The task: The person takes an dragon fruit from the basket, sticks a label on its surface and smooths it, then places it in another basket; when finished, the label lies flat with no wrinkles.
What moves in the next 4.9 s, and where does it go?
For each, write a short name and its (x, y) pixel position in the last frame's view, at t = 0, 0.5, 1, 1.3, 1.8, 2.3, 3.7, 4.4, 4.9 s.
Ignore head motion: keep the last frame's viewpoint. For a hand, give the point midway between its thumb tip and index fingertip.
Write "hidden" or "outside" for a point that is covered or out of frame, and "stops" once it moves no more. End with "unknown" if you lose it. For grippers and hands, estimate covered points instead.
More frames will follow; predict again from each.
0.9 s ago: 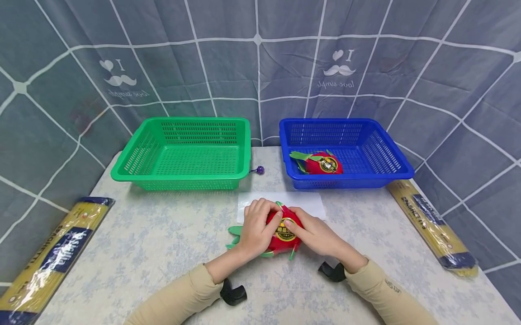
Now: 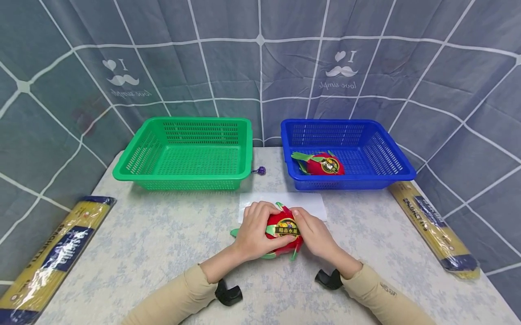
red dragon fruit with round label: (280, 232) (282, 232) (283, 232) (282, 232) (281, 232) (279, 229) (280, 229) (293, 236) (355, 179)
left hand: (285, 227) (284, 229) (280, 224) (278, 221) (279, 226) (278, 222) (274, 225) (276, 212) (280, 174)
right hand: (288, 212) (282, 224) (287, 223) (286, 222) (285, 221) (284, 214) (285, 218) (303, 227) (377, 173)

